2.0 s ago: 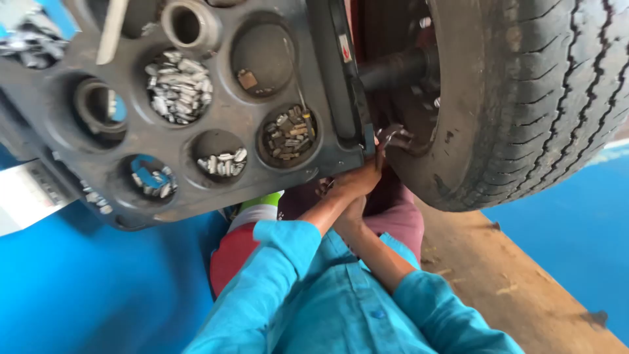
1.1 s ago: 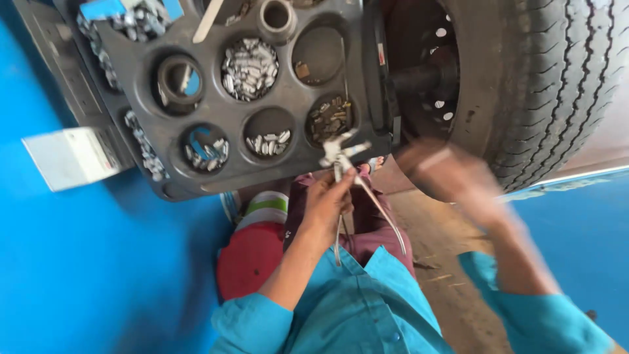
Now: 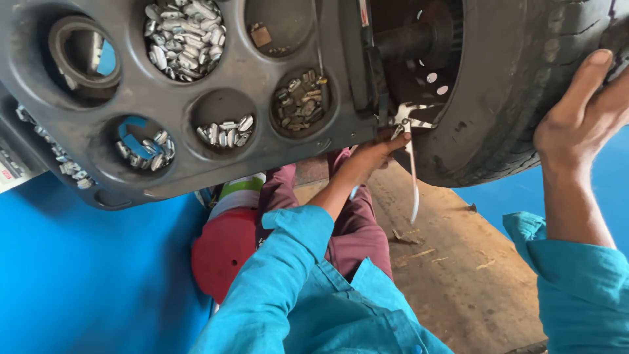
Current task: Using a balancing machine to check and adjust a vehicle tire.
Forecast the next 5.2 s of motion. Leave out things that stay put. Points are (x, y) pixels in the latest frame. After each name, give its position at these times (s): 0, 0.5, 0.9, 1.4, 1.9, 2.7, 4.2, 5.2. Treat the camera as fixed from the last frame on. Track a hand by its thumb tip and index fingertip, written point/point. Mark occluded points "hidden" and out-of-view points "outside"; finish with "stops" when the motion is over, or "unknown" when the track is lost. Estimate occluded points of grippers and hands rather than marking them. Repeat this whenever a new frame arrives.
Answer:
metal wheel weight pliers: (407, 144) (399, 135) (389, 124) (341, 184) (314, 179) outside outside (606, 42)
vehicle tire on steel rim: (521, 59) (553, 28) (553, 28) (553, 28) (553, 28) outside outside outside
left hand: (410, 134)/(406, 142) (402, 124)/(400, 135) (391, 114)/(383, 122) (337, 183)/(349, 186) (302, 164)/(314, 166) outside outside (611, 84)/outside
right hand: (595, 73)/(618, 41) (398, 185)/(423, 171) (353, 165)/(343, 161) (352, 255)/(330, 240) (355, 251)/(308, 238) (621, 140)/outside outside/(622, 75) outside/(593, 93)

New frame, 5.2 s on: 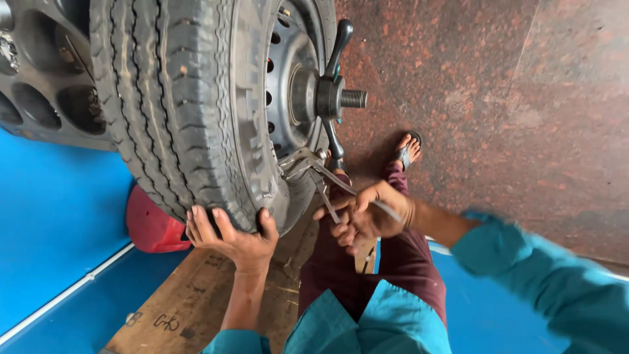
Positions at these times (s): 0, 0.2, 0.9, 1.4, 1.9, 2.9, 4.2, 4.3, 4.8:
metal wheel weight pliers: (325, 179) (349, 160) (360, 208) (309, 175) (349, 162) (322, 163) (321, 160) stops
small used clip-on wheel weight: hidden hidden hidden hidden hidden (180, 172) (191, 183) stops
left hand: (264, 209)/(215, 207) (263, 210)/(215, 210) (214, 183)/(216, 172) (165, 146)/(169, 142) (173, 144)/(177, 140) (186, 159)/(187, 155) (198, 169)/(195, 167) stops
right hand: (360, 204)/(315, 218) (381, 169)/(355, 187) (398, 273)/(356, 238) (345, 222)/(300, 201) (372, 207)/(346, 188) (360, 184)/(327, 185) (360, 181)/(326, 187) (360, 181)/(326, 187) (364, 187)/(325, 191)

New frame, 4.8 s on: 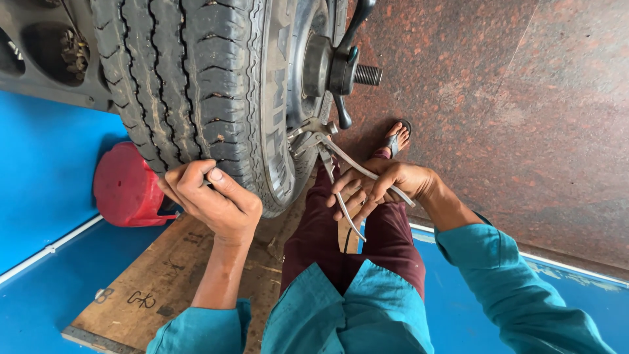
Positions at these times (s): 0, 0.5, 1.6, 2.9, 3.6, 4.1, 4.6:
metal wheel weight pliers: (334, 160) (334, 161) (335, 165) (116, 168) outside hidden hidden
vehicle tire on steel rim: (216, 74) (215, 75) (212, 75) (314, 44) stops
small used clip-on wheel weight: (207, 182) (207, 184) (206, 186) (83, 94) hidden hidden hidden
left hand: (216, 167)/(211, 164) (216, 169)/(211, 166) (216, 172)/(212, 170) (85, 105)/(112, 113) (163, 148)/(166, 141) unknown
right hand: (377, 197)/(333, 193) (373, 195)/(334, 192) (365, 196)/(337, 196) (138, 223)/(143, 178) outside unknown

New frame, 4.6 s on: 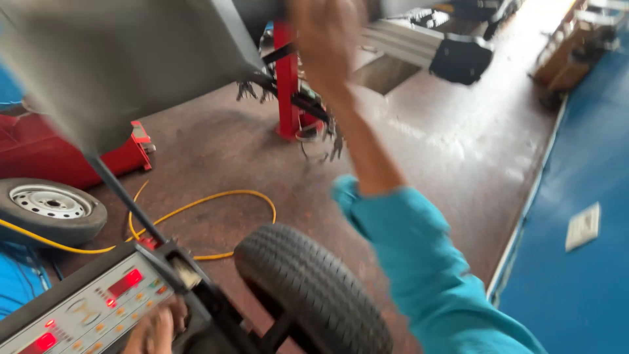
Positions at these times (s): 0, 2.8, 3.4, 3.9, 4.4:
dark gray balancer safety hood: (133, 59) (356, 203) (383, 194) stops
right hand: (334, 32)/outside (384, 221)/(392, 191) (381, 218)/(389, 191) (379, 219)/(388, 189) (386, 225)/(391, 192)

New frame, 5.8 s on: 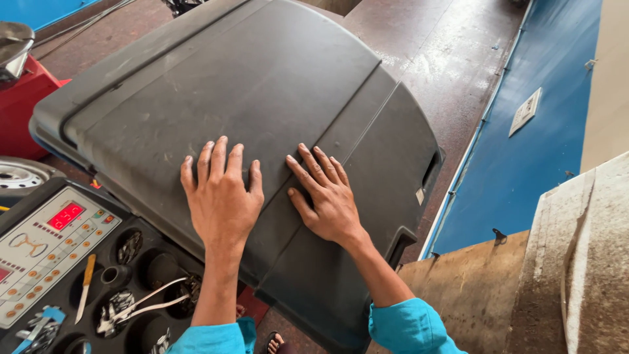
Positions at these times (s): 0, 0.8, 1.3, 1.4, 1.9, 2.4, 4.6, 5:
vehicle tire on steel rim: hidden hidden hidden hidden hidden hidden (195, 226) (243, 195)
left hand: (252, 164)/(237, 148) (250, 158)/(235, 143) (248, 159)/(234, 146) (247, 159)/(232, 146) (264, 159)/(238, 129) (277, 171)/(257, 135) (200, 245)/(196, 231) (249, 211)/(243, 213)
right hand: (291, 192)/(289, 156) (310, 193)/(299, 162) (309, 193)/(298, 164) (308, 194)/(298, 165) (302, 191)/(297, 163) (303, 186)/(305, 157) unknown

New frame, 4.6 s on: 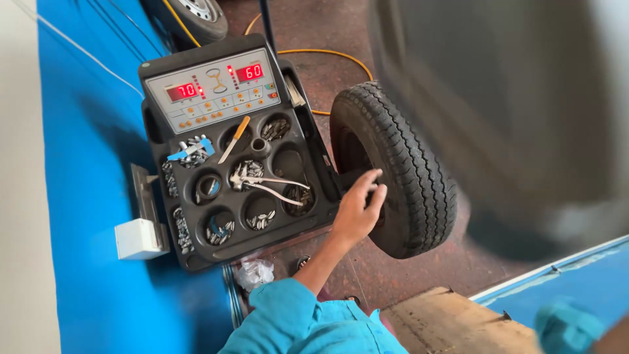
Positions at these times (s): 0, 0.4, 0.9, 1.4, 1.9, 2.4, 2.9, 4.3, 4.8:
metal wheel weight pliers: (262, 185) (262, 185) (262, 185) (262, 185) (262, 185) (262, 185) (262, 185) (297, 196) (330, 197)
vehicle tire on steel rim: (395, 169) (418, 164) (426, 161) (420, 152) (431, 155) (428, 158) (429, 159) (415, 162) (415, 162)
left hand: (383, 187)/(378, 169) (412, 179)/(391, 172) (433, 171)/(388, 172) (436, 214)/(394, 203) (427, 131)/(385, 144) (420, 117)/(380, 135) (419, 114)/(380, 133) (211, 164)/(209, 163) (210, 162)/(210, 159)

